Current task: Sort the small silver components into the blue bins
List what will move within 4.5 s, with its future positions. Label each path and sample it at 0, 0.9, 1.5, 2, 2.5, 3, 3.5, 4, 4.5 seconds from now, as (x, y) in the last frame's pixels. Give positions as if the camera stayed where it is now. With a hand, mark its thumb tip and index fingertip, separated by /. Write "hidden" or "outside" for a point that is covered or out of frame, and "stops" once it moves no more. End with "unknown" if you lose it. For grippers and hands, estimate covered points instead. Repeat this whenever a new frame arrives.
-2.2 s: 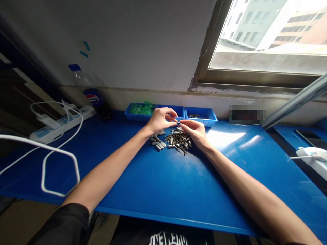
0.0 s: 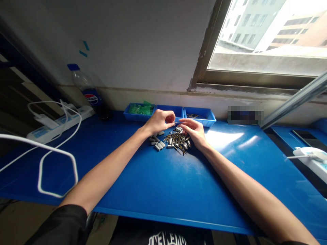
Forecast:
small metal pin: hidden hidden (173, 126) (178, 124) (191, 113) hidden hidden hidden hidden
small metal pin: hidden hidden hidden hidden hidden (174, 129) (178, 123) (187, 119) hidden
left hand: (176, 125)/(174, 123) (174, 131)/(176, 132) (172, 127)/(173, 127) (177, 125)/(176, 124) (174, 133)/(175, 132) (174, 131)/(174, 131) (178, 124)/(176, 127) (176, 127)/(175, 129) (172, 131)/(176, 133)
right hand: (181, 126)/(180, 122) (189, 121)/(189, 114) (189, 122)/(187, 117) (182, 124)/(180, 122) (191, 118)/(190, 115) (190, 119)/(187, 117) (181, 125)/(180, 123) (187, 119)/(186, 119) (189, 119)/(189, 116)

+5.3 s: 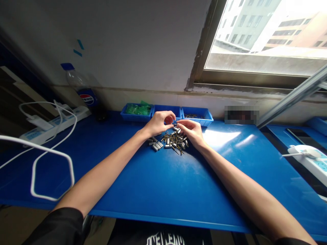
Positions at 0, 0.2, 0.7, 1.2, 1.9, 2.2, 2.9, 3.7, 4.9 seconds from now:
small metal pin: hidden hidden hidden hidden hidden hidden (167, 132) (173, 122) hidden
left hand: (175, 126)/(175, 122) (175, 125)/(174, 123) (171, 131)/(176, 133) (170, 129)/(170, 130) (170, 127)/(172, 127) (169, 128)/(171, 129) (164, 133)/(169, 132) (176, 121)/(174, 117) (170, 136)/(172, 134)
right hand: (178, 125)/(177, 123) (179, 124)/(178, 123) (190, 120)/(190, 114) (189, 121)/(187, 117) (176, 126)/(175, 125) (175, 128)/(174, 126) (184, 121)/(184, 116) (177, 125)/(177, 121) (185, 122)/(186, 113)

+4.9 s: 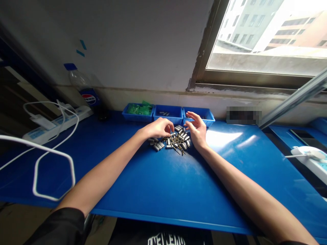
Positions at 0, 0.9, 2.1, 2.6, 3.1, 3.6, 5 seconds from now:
small metal pin: hidden (169, 131) (177, 125) (191, 116) hidden hidden hidden
small metal pin: hidden hidden hidden hidden (174, 132) (178, 125) hidden
left hand: (171, 137)/(173, 134) (167, 133)/(171, 131) (177, 128)/(174, 124) (174, 134)/(176, 133) (172, 134)/(176, 133) (179, 127)/(179, 125) (163, 133)/(170, 135)
right hand: (186, 122)/(188, 113) (186, 123)/(186, 117) (178, 126)/(177, 126) (190, 118)/(191, 115) (187, 120)/(186, 118) (187, 121)/(185, 119) (185, 123)/(182, 120)

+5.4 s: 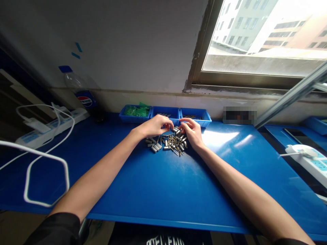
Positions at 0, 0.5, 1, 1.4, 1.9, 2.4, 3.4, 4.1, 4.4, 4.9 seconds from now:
small metal pin: (171, 128) (174, 121) (182, 120) hidden hidden hidden hidden hidden hidden hidden
small metal pin: hidden hidden hidden (166, 135) (169, 128) (173, 124) hidden hidden hidden hidden
small metal pin: hidden hidden hidden hidden hidden hidden hidden (169, 127) (172, 127) (182, 121)
left hand: (169, 131)/(174, 131) (175, 122)/(173, 119) (170, 129)/(171, 128) (164, 135)/(168, 136) (167, 130)/(171, 128) (174, 127)/(172, 122) (168, 131)/(172, 132) (170, 128)/(170, 129) (169, 130)/(170, 130) (172, 131)/(174, 130)
right hand: (182, 124)/(179, 121) (177, 125)/(176, 125) (183, 120)/(183, 119) (186, 120)/(186, 116) (184, 121)/(182, 120) (176, 127)/(175, 125) (182, 122)/(185, 115) (181, 123)/(182, 119) (175, 128)/(174, 124) (184, 121)/(182, 120)

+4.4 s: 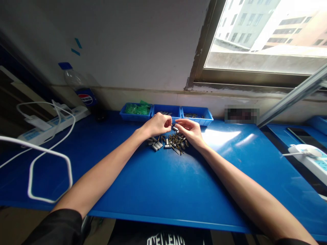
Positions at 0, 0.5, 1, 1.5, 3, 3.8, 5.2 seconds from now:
small metal pin: (173, 125) (183, 120) hidden hidden hidden hidden hidden
small metal pin: hidden hidden hidden hidden (172, 123) (182, 119) hidden
left hand: (170, 128)/(171, 128) (173, 129)/(175, 129) (171, 134)/(173, 136) (171, 128)/(172, 129) (172, 125)/(172, 124) (167, 129)/(169, 129) (172, 126)/(173, 124)
right hand: (176, 126)/(175, 122) (185, 120)/(183, 119) (186, 121)/(184, 116) (184, 122)/(182, 119) (185, 121)/(183, 116) (182, 120)/(182, 117) (176, 126)/(175, 124)

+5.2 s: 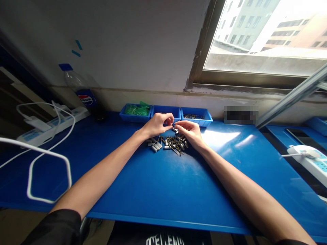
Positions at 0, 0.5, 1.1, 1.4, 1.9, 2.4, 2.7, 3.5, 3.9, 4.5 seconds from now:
small metal pin: hidden hidden hidden hidden hidden hidden hidden (167, 136) (167, 134) (173, 121)
left hand: (172, 127)/(172, 125) (165, 130)/(166, 131) (161, 137)/(166, 138) (161, 137)/(167, 138) (162, 141)/(167, 138) (162, 138)/(167, 138) (164, 134)/(167, 137) (162, 139)/(166, 135) (162, 137)/(167, 133) (174, 121)/(173, 119)
right hand: (176, 127)/(175, 125) (185, 121)/(185, 114) (185, 122)/(184, 116) (185, 122)/(183, 116) (185, 123)/(183, 118) (184, 122)/(182, 119) (184, 122)/(182, 120) (184, 123)/(182, 121) (184, 122)/(182, 121) (178, 126)/(177, 122)

